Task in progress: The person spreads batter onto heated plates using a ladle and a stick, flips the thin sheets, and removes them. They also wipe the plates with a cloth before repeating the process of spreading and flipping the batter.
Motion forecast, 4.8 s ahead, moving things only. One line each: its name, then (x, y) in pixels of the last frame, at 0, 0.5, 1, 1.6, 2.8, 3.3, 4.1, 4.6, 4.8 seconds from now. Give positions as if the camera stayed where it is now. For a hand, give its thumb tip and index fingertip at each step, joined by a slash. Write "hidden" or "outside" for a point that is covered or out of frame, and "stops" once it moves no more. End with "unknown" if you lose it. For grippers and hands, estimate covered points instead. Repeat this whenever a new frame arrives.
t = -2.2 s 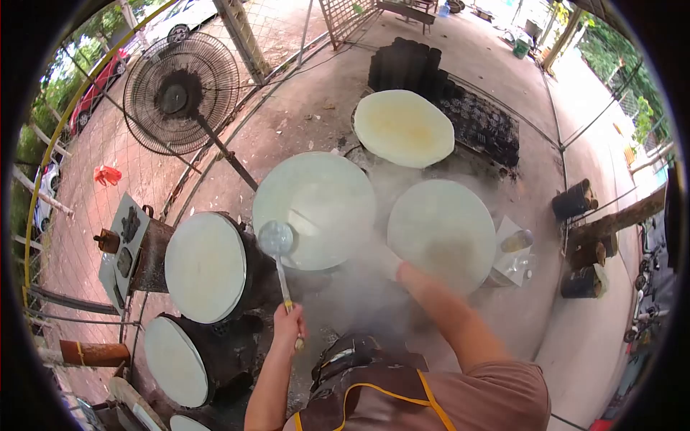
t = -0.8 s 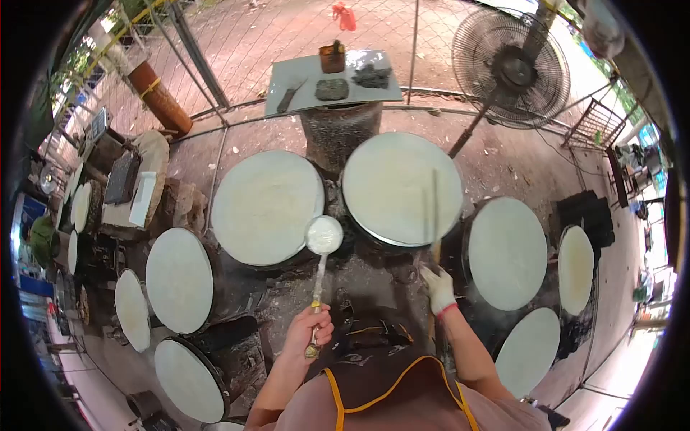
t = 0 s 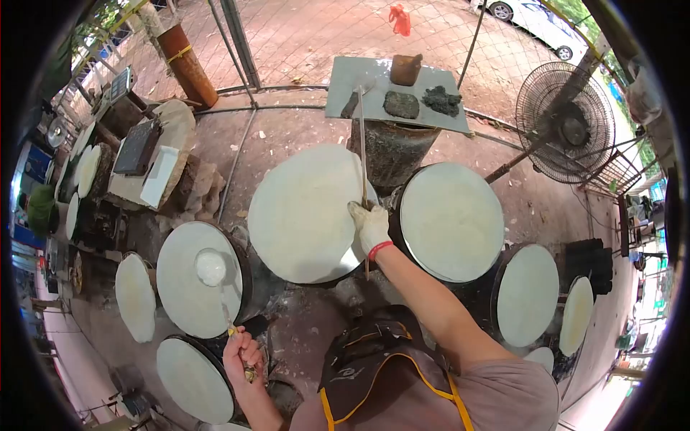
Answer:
metal ladle: (225, 310) (276, 272) (357, 257) (367, 262) (521, 320) (518, 326) outside outside outside
long wooden spreading stick: (363, 183) (451, 216) (509, 258) (508, 243) (573, 327) (574, 317) (294, 428) outside outside
thin round cooked sheet: (310, 213) (395, 214) (455, 223) (460, 218) (580, 320) stops
left hand: (235, 334)/(240, 329) (268, 295)/(268, 303) (343, 283)/(352, 284) (356, 289)/(361, 288) (510, 342)/(510, 350) (505, 353)/(506, 364) outside outside outside
right hand: (351, 205)/(359, 207) (441, 223)/(442, 223) (503, 257)/(502, 263) (500, 243)/(498, 248) (575, 336)/(574, 336) (571, 327)/(570, 325) outside/(318, 428) outside outside

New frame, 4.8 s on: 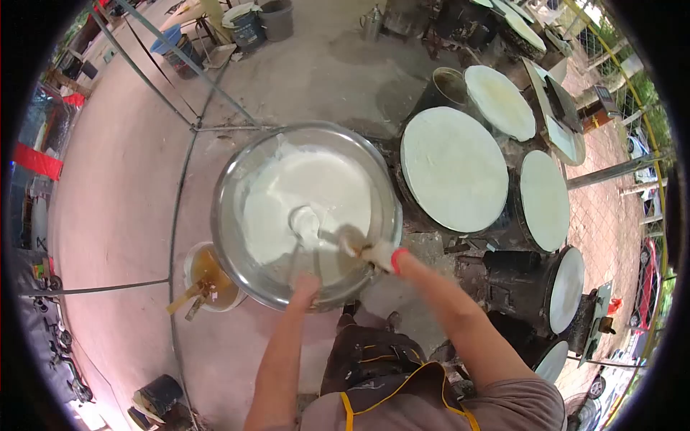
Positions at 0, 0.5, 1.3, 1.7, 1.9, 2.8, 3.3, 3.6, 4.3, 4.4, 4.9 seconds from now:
metal ladle: (305, 248) (287, 131) (551, 369) (567, 402) (555, 401) (566, 370) (570, 357) (572, 355) (572, 340) (573, 337) (569, 345)
long wooden spreading stick: (350, 247) (409, 192) (516, 400) (532, 410) (526, 418) (539, 401) (552, 386) stops
left hand: (312, 275)/(310, 277) (305, 225)/(305, 220) (539, 380)/(538, 380) (554, 407)/(556, 404) (546, 402)/(547, 399) (563, 361)/(567, 359) (572, 337)/(576, 344) (574, 336)/(577, 342) (564, 341)/(566, 338) (563, 344)/(563, 340) (557, 357)/(557, 354)
right hand: (362, 255)/(361, 259) (424, 211)/(392, 197) (508, 417)/(511, 407) (525, 417)/(526, 414) (523, 418)/(522, 417) (543, 398)/(539, 398) (548, 392)/(545, 390) (551, 386)/(547, 384) (551, 391)/(547, 388) stops

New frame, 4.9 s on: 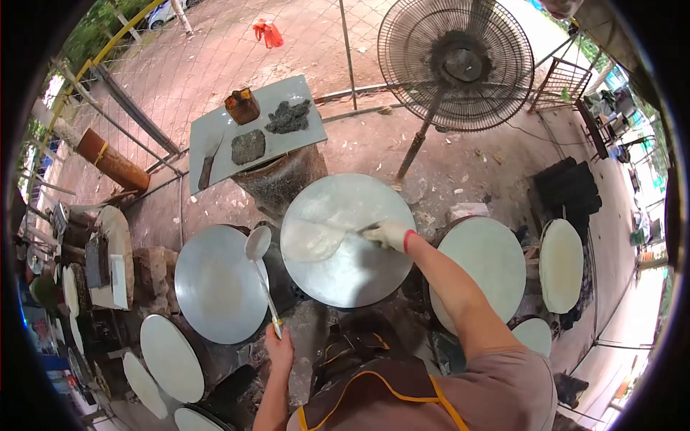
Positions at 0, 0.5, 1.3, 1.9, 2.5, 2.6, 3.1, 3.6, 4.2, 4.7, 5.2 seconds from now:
metal ladle: (265, 286) (312, 325) (310, 332) (199, 368) (207, 384) (211, 387) (293, 396) (312, 379) (313, 368) (339, 365) (336, 328)
long wooden spreading stick: (354, 231) (365, 254) (371, 291) (311, 332) (343, 335) (344, 332) (384, 330) (411, 302) (397, 288) (411, 266) (410, 297)
left hand: (286, 329)/(283, 325) (320, 371)/(311, 363) (312, 376)/(305, 366) (227, 402)/(226, 394) (232, 411)/(228, 406) (236, 413)/(233, 408) (308, 420)/(309, 413) (323, 414)/(323, 404) (315, 400)/(318, 394) (337, 387)/(342, 388) (348, 349)/(344, 354)
right hand: (369, 240)/(368, 242) (382, 252)/(378, 253) (393, 301)/(388, 297) (301, 338)/(306, 333) (338, 335)/(342, 332) (334, 338)/(337, 335) (392, 339)/(393, 336) (415, 315)/(418, 307) (402, 301)/(401, 290) (410, 275)/(407, 269) (418, 305)/(411, 299)

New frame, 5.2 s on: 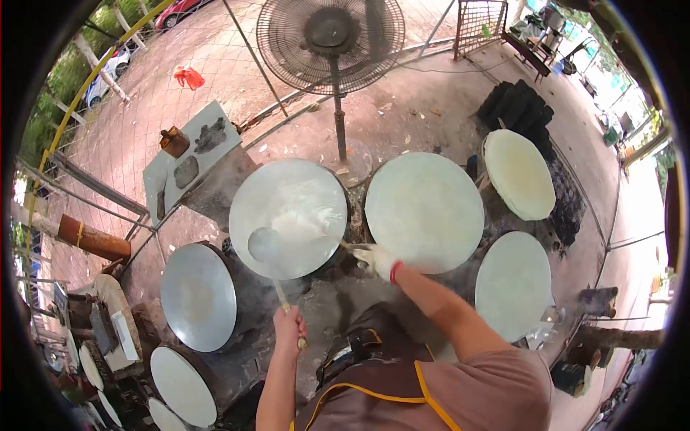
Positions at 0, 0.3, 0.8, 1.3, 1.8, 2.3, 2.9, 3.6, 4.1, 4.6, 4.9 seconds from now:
metal ladle: (278, 288) (281, 269) (269, 292) (182, 296) (177, 287) (166, 301) (162, 326) (162, 350) (165, 367) (182, 395) (190, 400)
long wooden spreading stick: (347, 245) (326, 273) (335, 270) (256, 274) (211, 293) (208, 296) (193, 299) (188, 303) (185, 299) (188, 314) (180, 310)
left hand: (296, 307)/(295, 312) (298, 286)/(297, 292) (276, 313)/(278, 319) (204, 322)/(203, 322) (187, 315)/(184, 311) (177, 329)/(170, 322) (170, 359)/(163, 346) (180, 375)/(171, 369) (185, 380)/(181, 375) (203, 401)/(201, 398) (209, 404)/(206, 401)
right hand: (356, 248)/(352, 247) (335, 279)/(331, 275) (345, 277)/(340, 269) (267, 287)/(266, 278) (217, 303)/(220, 298) (205, 303)/(210, 296) (199, 304)/(204, 299) (194, 304)/(200, 298) (190, 295)/(195, 294) (196, 298)/(202, 300) (188, 294)/(194, 293)

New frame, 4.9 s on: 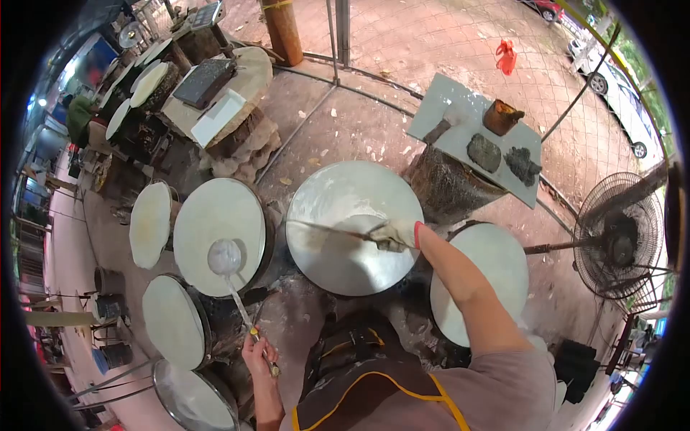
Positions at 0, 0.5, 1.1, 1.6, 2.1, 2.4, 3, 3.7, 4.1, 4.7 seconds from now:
metal ladle: (239, 304) (256, 316) (267, 326) (228, 334) (203, 342) (205, 349) (241, 369) (310, 378) (296, 363) (284, 350)
long wooden spreading stick: (347, 233) (358, 250) (410, 240) (321, 319) (287, 302) (296, 315) (360, 316) (399, 305) (421, 258) (411, 284)
left hand: (262, 338)/(257, 325) (276, 349)/(272, 336) (283, 362)/(281, 348) (229, 366)/(234, 355) (203, 373)/(209, 364) (205, 379)/(210, 374) (242, 396)/(249, 393) (313, 408)/(317, 402) (298, 397)/(301, 391) (282, 382)/(286, 377)
right hand: (378, 240)/(382, 246) (386, 250)/(387, 255) (410, 257)/(407, 257) (321, 327)/(319, 323) (282, 306)/(289, 302) (293, 321)/(300, 319) (348, 327)/(351, 321) (399, 326)/(401, 322) (420, 276)/(424, 270) (401, 300)/(404, 287)

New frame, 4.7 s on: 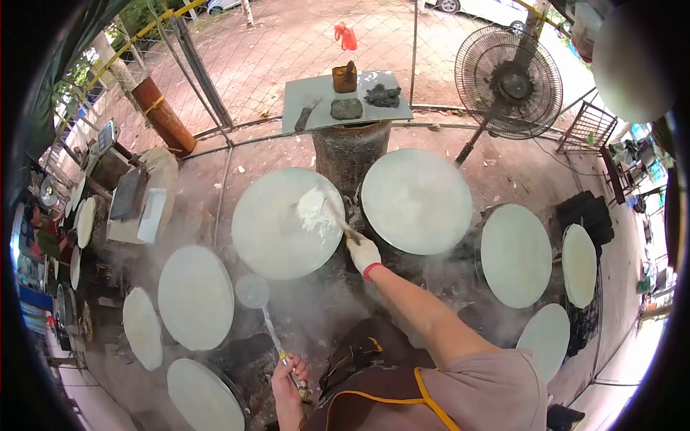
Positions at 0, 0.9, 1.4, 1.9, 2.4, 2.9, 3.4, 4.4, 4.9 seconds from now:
metal ladle: (272, 330) (300, 319) (295, 273) (279, 311) (238, 425) outside outside (200, 421) (201, 430)
long wooden spreading stick: (345, 226) (324, 221) (328, 273) (338, 264) (254, 331) (182, 371) (158, 377) (189, 248) (208, 264)
thin round cooked sheet: (205, 397) (205, 397) (205, 397) (205, 397) (205, 397) (204, 404) (188, 411) (192, 302) (189, 302)
left hand: (288, 362)/(290, 356) (310, 340)/(313, 343) (316, 288)/(316, 294) (294, 329)/(296, 340) outside outside outside outside/(213, 430) outside
right hand: (346, 243)/(343, 234) (335, 231)/(333, 228) (340, 279)/(336, 275) (339, 265)/(335, 261) (272, 349)/(272, 342) (190, 380)/(196, 368) (172, 393)/(175, 387) (196, 261)/(208, 253) (201, 273)/(205, 272)

